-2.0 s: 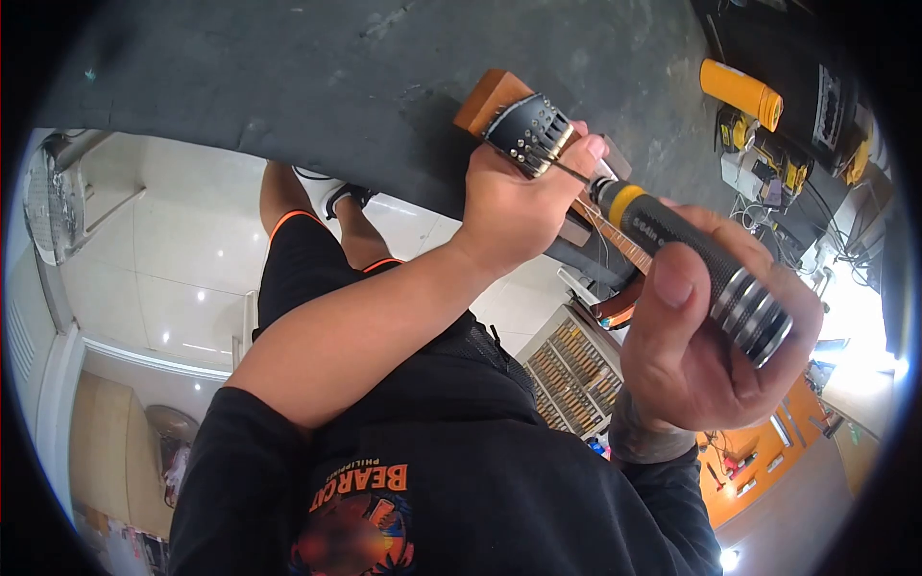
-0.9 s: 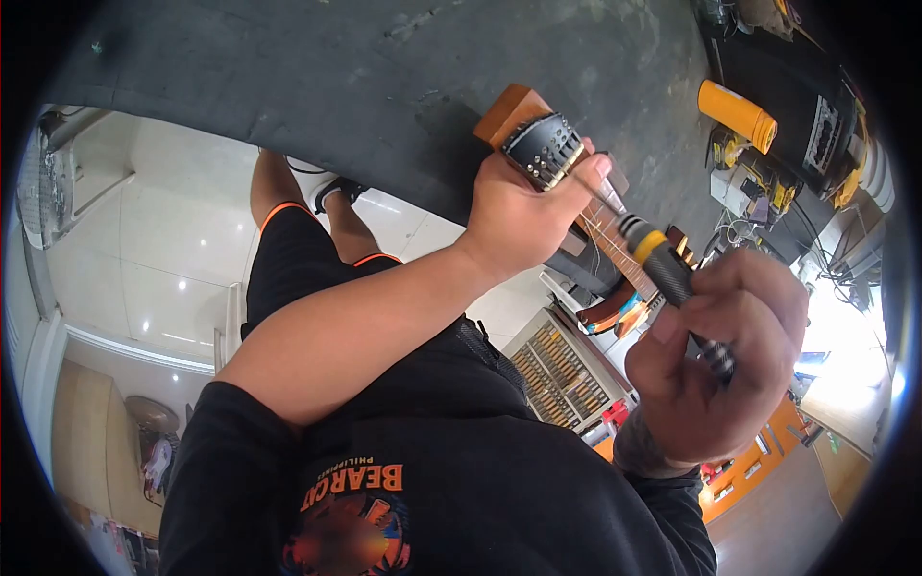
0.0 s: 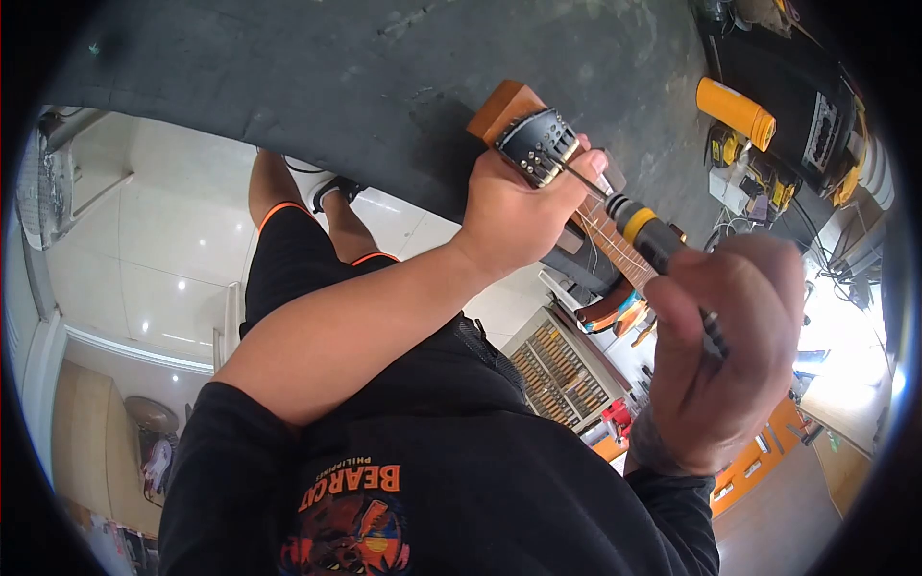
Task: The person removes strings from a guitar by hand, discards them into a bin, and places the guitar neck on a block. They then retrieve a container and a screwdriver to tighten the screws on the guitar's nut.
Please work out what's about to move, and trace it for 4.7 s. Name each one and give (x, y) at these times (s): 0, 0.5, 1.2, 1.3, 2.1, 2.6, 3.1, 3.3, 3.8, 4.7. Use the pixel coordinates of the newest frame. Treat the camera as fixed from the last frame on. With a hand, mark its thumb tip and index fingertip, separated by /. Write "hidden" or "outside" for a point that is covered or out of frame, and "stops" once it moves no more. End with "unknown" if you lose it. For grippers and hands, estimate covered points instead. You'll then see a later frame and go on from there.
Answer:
grey screwdriver with yellow band: (655, 242) (658, 237) (674, 243) (705, 246) (667, 222) (666, 217) (666, 222) (672, 219) (689, 217) (667, 203)
right hand: (642, 289)/(690, 250) (661, 267)/(698, 213) (694, 275)/(727, 255) (714, 279)/(743, 260) (653, 249)/(716, 210) (657, 268)/(713, 199) (655, 298)/(700, 212) (655, 231)/(731, 164) (692, 239)/(750, 199) (670, 250)/(695, 199)

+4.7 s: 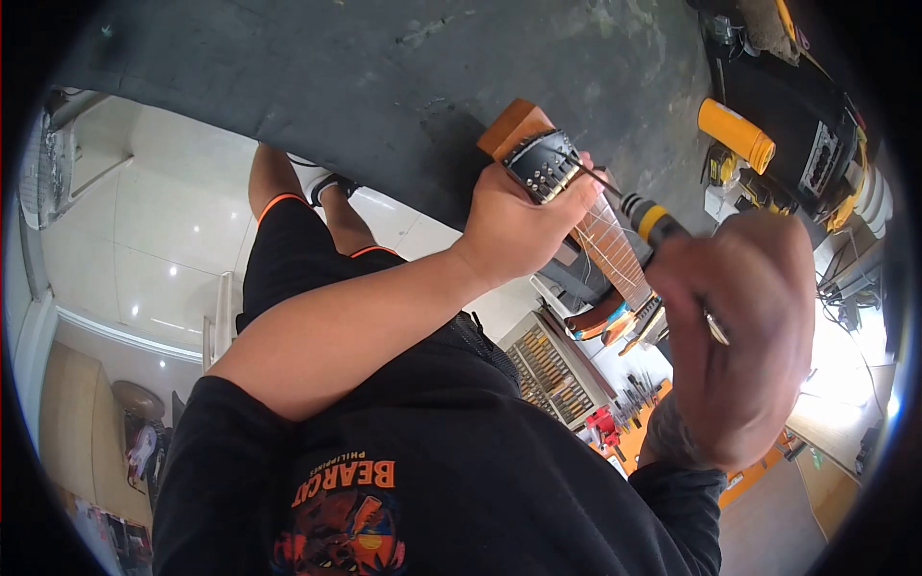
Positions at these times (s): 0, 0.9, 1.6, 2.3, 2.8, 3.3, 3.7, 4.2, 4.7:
grey screwdriver with yellow band: (663, 232) (699, 249) (688, 219) (688, 243) (686, 243) (687, 222) (698, 252) (689, 230) (691, 223)
right hand: (662, 274)/(689, 232) (684, 264)/(744, 256) (710, 190)/(738, 219) (703, 283)/(716, 276) (694, 267)/(727, 233) (691, 228)/(725, 222) (699, 288)/(711, 269) (692, 259)/(719, 214) (700, 244)/(726, 209)

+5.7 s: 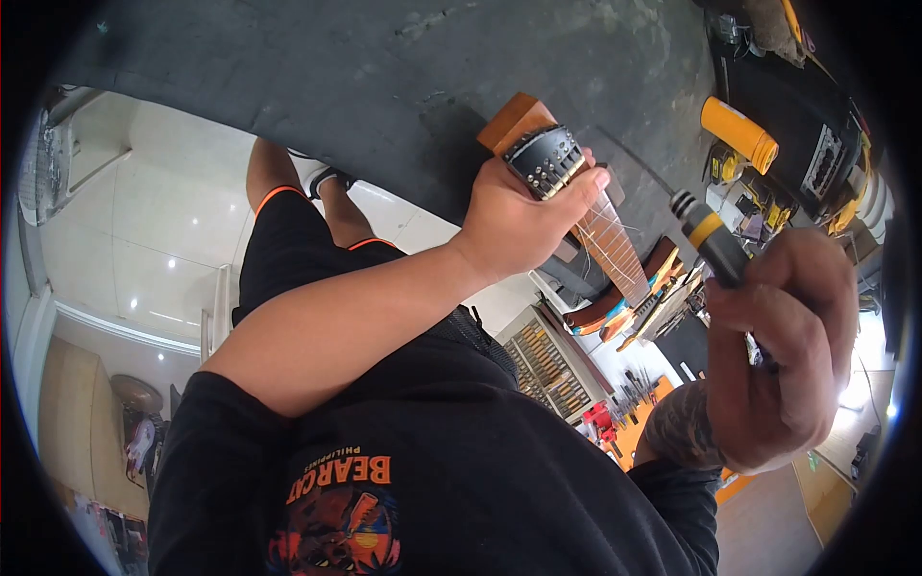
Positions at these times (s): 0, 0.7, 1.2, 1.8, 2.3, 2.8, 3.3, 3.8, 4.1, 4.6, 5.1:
grey screwdriver with yellow band: (713, 242) (691, 222) (698, 208) (681, 226) (673, 225) (678, 225) (678, 230) (705, 280) (680, 244) (684, 219) (683, 212)
left hand: (596, 180)/(596, 173) (591, 184)/(595, 166) (598, 183)/(596, 169) (594, 179)/(591, 167) (578, 185)/(592, 165) (588, 184)/(592, 162) (582, 181)/(591, 165) (589, 181)/(593, 167) (588, 178)/(594, 163) (587, 184)/(590, 161) (596, 183)/(588, 169)
right hand: (706, 306)/(729, 286) (710, 249)/(737, 213) (722, 229)/(745, 191) (670, 262)/(721, 248) (664, 264)/(732, 210) (648, 236)/(755, 161) (656, 262)/(716, 239) (687, 310)/(737, 310) (687, 269)/(742, 255) (704, 233)/(750, 225) (658, 231)/(741, 225)

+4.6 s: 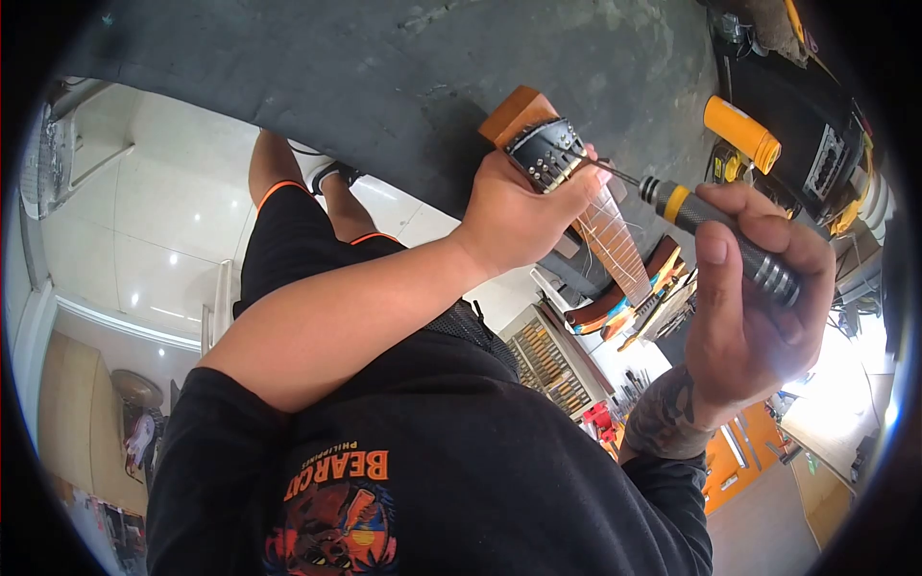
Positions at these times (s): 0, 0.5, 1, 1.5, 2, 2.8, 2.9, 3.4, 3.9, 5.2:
grey screwdriver with yellow band: (690, 213) (689, 205) (681, 226) (669, 237) (674, 241) (665, 246) (663, 249) (663, 266) (668, 247) (661, 258)
right hand: (709, 227)/(755, 220) (664, 224)/(746, 219) (673, 262)/(737, 239) (669, 286)/(714, 274) (679, 260)/(726, 260) (587, 333)/(730, 243) (608, 340)/(741, 265) (650, 320)/(679, 338) (686, 302)/(699, 288) (578, 333)/(705, 219)

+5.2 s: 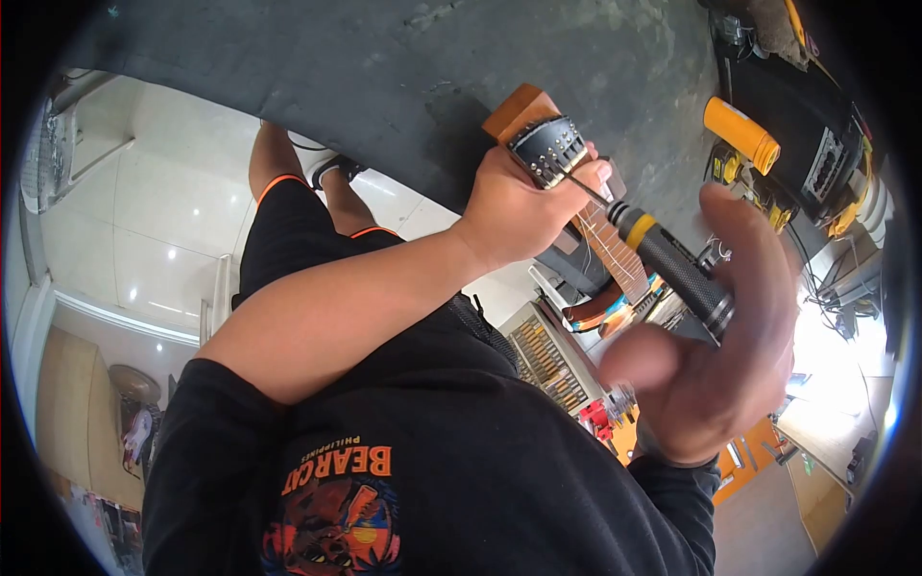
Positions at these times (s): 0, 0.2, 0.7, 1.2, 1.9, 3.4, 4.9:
grey screwdriver with yellow band: (657, 249) (640, 249) (658, 284) (649, 263) (634, 264) (586, 286) (666, 291)
guitar strings: (611, 246) (611, 246) (611, 246) (611, 246) hidden (603, 255) (640, 276)
left hand: (596, 170)/(596, 159) (598, 170)/(596, 159) (595, 171)/(595, 161) (598, 171)/(598, 162) (598, 171)/(598, 159) (596, 153)/(583, 130) (607, 203)/(602, 189)
right hand: (576, 321)/(700, 212) (612, 291)/(672, 239) (644, 310)/(694, 306) (642, 276)/(687, 270) (629, 300)/(673, 293) (601, 269)/(608, 274) (651, 281)/(647, 298)

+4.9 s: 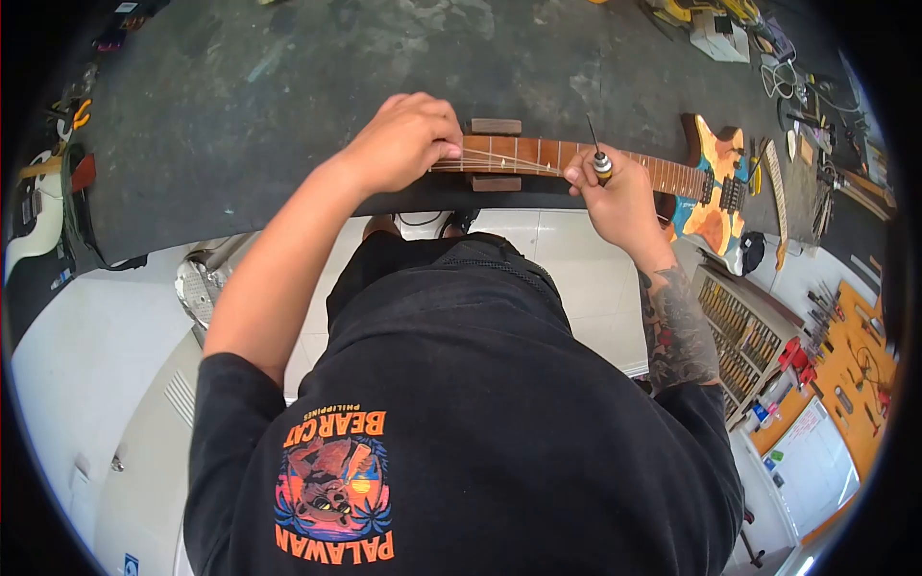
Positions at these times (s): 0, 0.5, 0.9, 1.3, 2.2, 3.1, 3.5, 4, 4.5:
grey screwdriver with yellow band: (601, 161) (621, 155) (619, 184) (624, 190) (565, 289) (421, 201) (417, 189) (423, 182) (395, 174)
guitar strings: (555, 168) (562, 159) (563, 175) (568, 174) (560, 186) (562, 178) (563, 173) (568, 174) (572, 175)
left hand: (454, 153)/(454, 148) (465, 165)/(467, 157) (487, 169)/(487, 164) (500, 170)/(493, 181) (505, 166)/(500, 175) (509, 168)/(503, 177) (507, 168)/(502, 175) (509, 169)/(503, 176) (510, 174)/(515, 174)
right hand: (573, 165)/(587, 179) (603, 154)/(605, 157) (607, 190)/(616, 187) (623, 196)/(624, 181) (561, 288)/(571, 270) (414, 201)/(437, 204) (409, 190)/(431, 197) (419, 179)/(444, 196) (398, 188)/(403, 178)

